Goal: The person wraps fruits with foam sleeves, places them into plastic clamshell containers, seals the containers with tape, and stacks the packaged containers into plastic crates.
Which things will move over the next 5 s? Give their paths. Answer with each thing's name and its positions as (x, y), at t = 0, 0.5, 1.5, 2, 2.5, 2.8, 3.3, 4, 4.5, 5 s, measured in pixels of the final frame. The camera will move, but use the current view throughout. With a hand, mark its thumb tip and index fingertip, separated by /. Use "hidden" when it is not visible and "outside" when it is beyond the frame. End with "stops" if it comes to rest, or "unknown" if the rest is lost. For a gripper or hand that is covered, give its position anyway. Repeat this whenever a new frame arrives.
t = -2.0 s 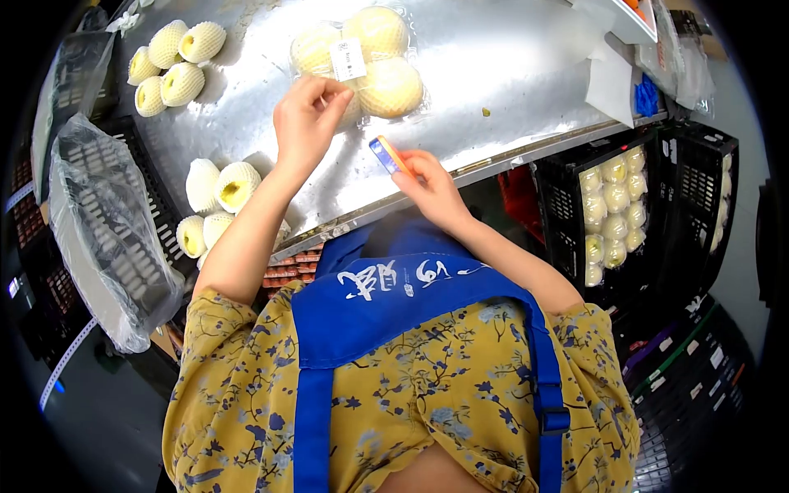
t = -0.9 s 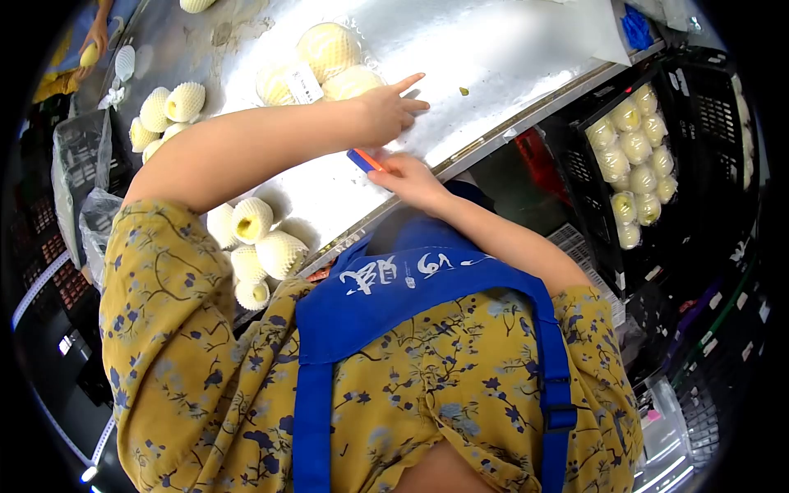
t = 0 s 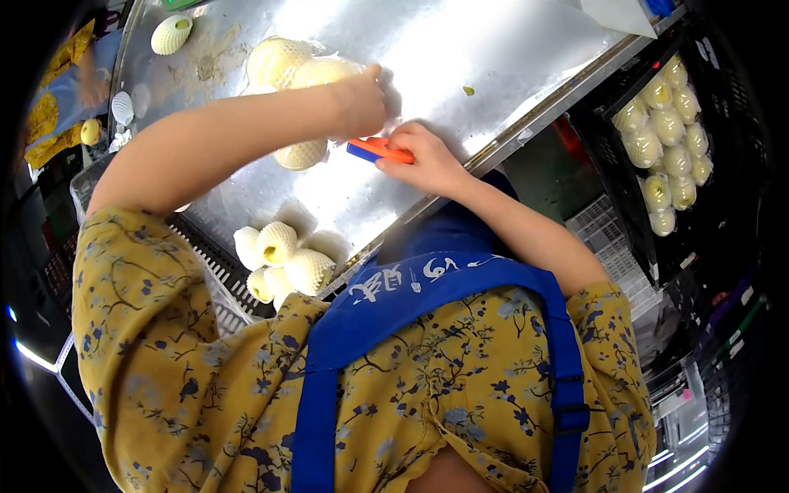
clear clamshell pack of four pears: (304, 91) (308, 170) (300, 172) (286, 176) (304, 163) (339, 147) (357, 132) (528, 176) (632, 190) (695, 253)
orange and blue tape dispenser: (380, 152) (382, 154) (343, 160) (374, 143) (399, 63) (432, 43) stops
left hand: (349, 129)/(343, 132) (296, 165)/(310, 155) (291, 197)/(287, 179) (288, 197)/(279, 190) (310, 158)/(304, 150) (372, 100)/(372, 87) (289, 155)/(303, 152) (474, 143)/(507, 130) (634, 170)/(627, 160) (697, 181)/(676, 184)
right hand: (382, 169)/(391, 156) (382, 156)/(395, 144) (348, 169)/(361, 158) (367, 143)/(380, 129) (392, 75)/(385, 47) (381, 112)/(378, 104) (408, 103)/(403, 111) (699, 229)/(703, 230) (670, 204)/(657, 203) (726, 283)/(717, 248)

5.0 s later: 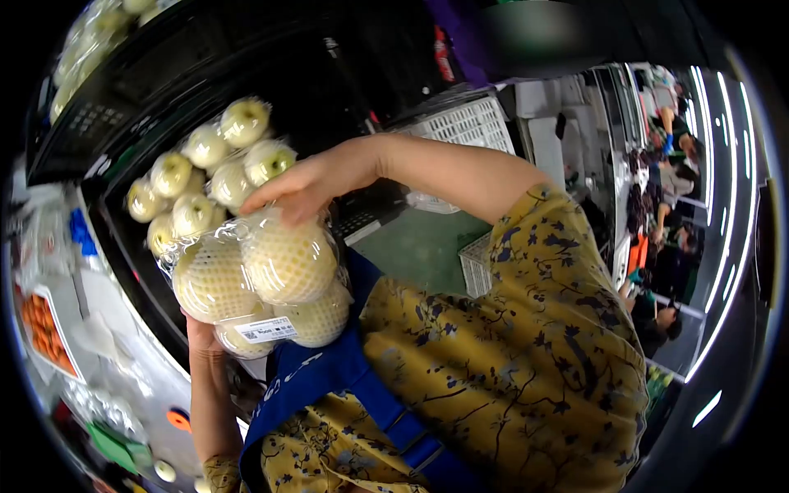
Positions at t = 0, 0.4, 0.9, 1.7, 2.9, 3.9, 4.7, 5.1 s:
clear clamshell pack of four pears: (261, 281) (316, 234) (315, 120) (312, 84) hidden hidden hidden hidden
orange and blue tape dispenser: (180, 419) (180, 419) (180, 419) (180, 419) (132, 372) (115, 362) stops
clear plastic clamshell container: (110, 423) (110, 423) (110, 423) (110, 423) (110, 423) (110, 423) (188, 413) (193, 418)
left hand: (173, 296)/(206, 268) (249, 210)/(287, 197) (139, 280)/(152, 246) (227, 448)/(223, 433) (271, 481)/(265, 475) (273, 486)/(269, 481) (276, 481)/(271, 476) (276, 475)/(272, 471)
right hand: (284, 230)/(252, 212) (346, 209)/(322, 177) (327, 112)/(334, 83) (297, 46)/(319, 17) (143, 382)/(130, 381) (62, 414)/(65, 406) (201, 429)/(205, 436) (211, 439)/(206, 445)

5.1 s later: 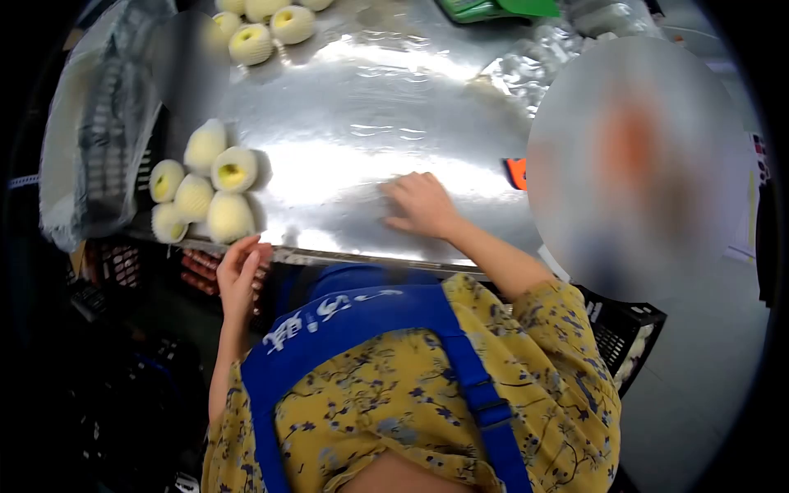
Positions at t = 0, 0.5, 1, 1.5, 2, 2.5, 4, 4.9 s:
clear plastic clamshell container: (388, 154) (394, 140) (394, 140) (394, 140) (394, 140) (394, 140) (394, 140) (383, 174)
pear in white foam sleeve: (234, 169) (246, 166) (260, 163) (279, 173) (350, 156) (372, 136) (358, 136) (358, 136)
pear in white foam sleeve: (206, 145) (206, 145) (206, 145) (206, 145) (206, 145) (206, 145) (344, 155) (405, 144)
left hand: (256, 252)/(257, 237) (229, 184)/(216, 163) (253, 173)/(236, 136) (282, 174)/(259, 148) (337, 161)/(336, 127) (348, 189)/(314, 121) (315, 136)/(340, 128) (323, 196)/(317, 165)
right hand: (392, 217)/(387, 188) (255, 189)/(266, 136) (259, 172)/(261, 135) (290, 186)/(302, 140) (348, 180)/(343, 112) (363, 132)/(375, 109) (359, 182)/(388, 117) (426, 154)/(388, 125)

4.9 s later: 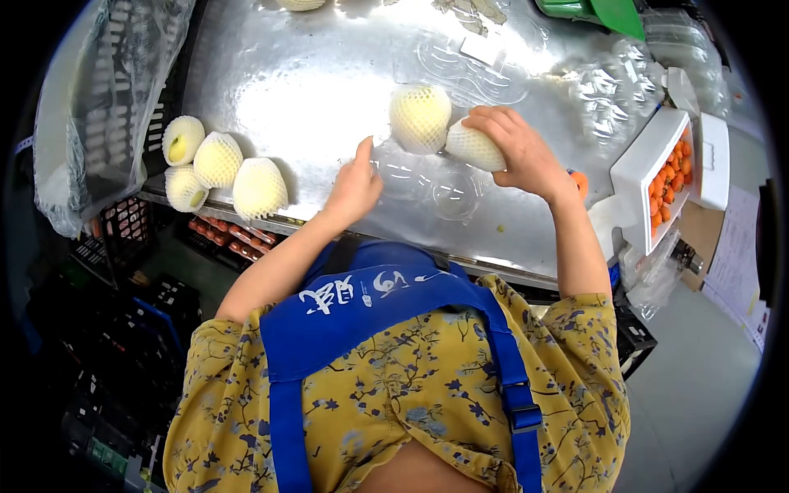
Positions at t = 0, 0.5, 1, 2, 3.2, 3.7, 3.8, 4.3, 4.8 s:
pear in white foam sleeve: (260, 189) (260, 189) (268, 186) (412, 198) (405, 178) (405, 178) (405, 178) (471, 195) (469, 186)
pear in white foam sleeve: (217, 160) (217, 160) (217, 160) (217, 160) (220, 160) (268, 170) (325, 194) (423, 184) (415, 186)
left hand: (371, 176)/(367, 140) (370, 196)/(356, 155) (274, 207)/(268, 169) (414, 222)/(395, 165) (231, 171)/(201, 141) (280, 192)/(251, 148) (333, 227)/(310, 160) (411, 222)/(439, 187) (361, 76)/(349, 68)
right hand: (500, 163)/(470, 124) (490, 159)/(456, 129) (442, 202)/(440, 170) (424, 227)/(414, 172) (413, 217)/(413, 158) (384, 259)/(385, 191) (390, 270)/(397, 188) (469, 227)/(476, 176) (466, 209)/(498, 160)

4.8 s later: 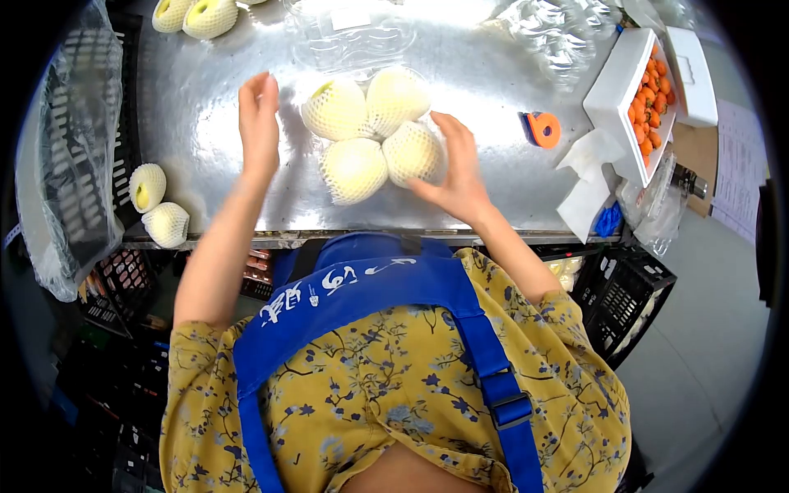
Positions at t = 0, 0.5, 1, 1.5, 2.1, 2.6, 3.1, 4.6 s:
clear plastic clamshell container: (374, 131) (371, 131) (377, 130) (376, 117) (372, 113) (372, 116) (375, 108) (373, 101)
pear in white foam sleeve: (397, 99) (397, 99) (398, 95) (389, 78) (383, 74) (383, 73) (373, 65) (370, 59)
pear in white foam sleeve: (413, 154) (410, 154) (411, 157) (416, 130) (416, 122) (414, 122) (420, 102) (420, 97)
pear in white foam sleeve: (354, 170) (354, 170) (364, 172) (375, 160) (376, 153) (365, 157) (376, 147) (362, 143)
left hand: (270, 80)/(265, 76) (267, 41)/(305, 43) (354, 203)/(392, 132) (378, 192)/(392, 115) (382, 176)/(381, 106) (326, 144)/(322, 153) (325, 147)/(322, 149) (337, 142)/(338, 153)
right hand: (414, 179)/(432, 119) (415, 175)/(425, 134) (443, 165)/(430, 158) (446, 142)/(441, 148) (402, 155)/(396, 157) (400, 160)/(395, 162) (410, 158)/(397, 159) (354, 168)/(339, 119)

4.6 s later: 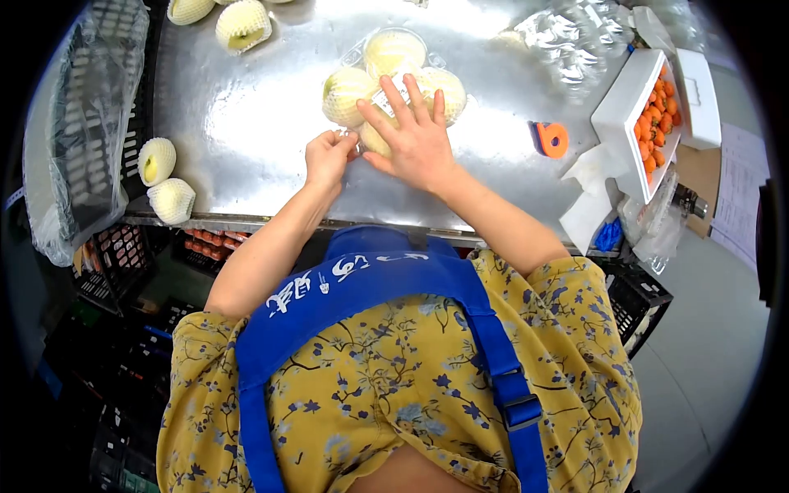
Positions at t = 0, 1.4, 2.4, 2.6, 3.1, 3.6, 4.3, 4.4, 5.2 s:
clear plastic clamshell container: (393, 96) outside outside outside outside (444, 85) (420, 122) (415, 120) (574, 274)
pear in white foam sleeve: (350, 96) outside outside outside outside (407, 105) (388, 143) (385, 142) hidden
pear in white foam sleeve: (394, 55) outside outside outside outside (424, 42) (396, 88) (391, 88) hidden
pear in white foam sleeve: (439, 96) outside outside outside outside (486, 68) (455, 100) (451, 98) hidden
pear in white foam sleeve: (380, 134) outside outside outside outside (469, 129) (445, 155) (439, 155) hidden
left hand: (354, 133)/(353, 144) (318, 63)/(305, 35) (318, 61)/(306, 34) unknown
right hand: (369, 159)/(361, 108) outside outside outside outside (503, 108)/(501, 111) (446, 199)/(437, 198) (422, 182)/(416, 177) (577, 310)/(578, 304)

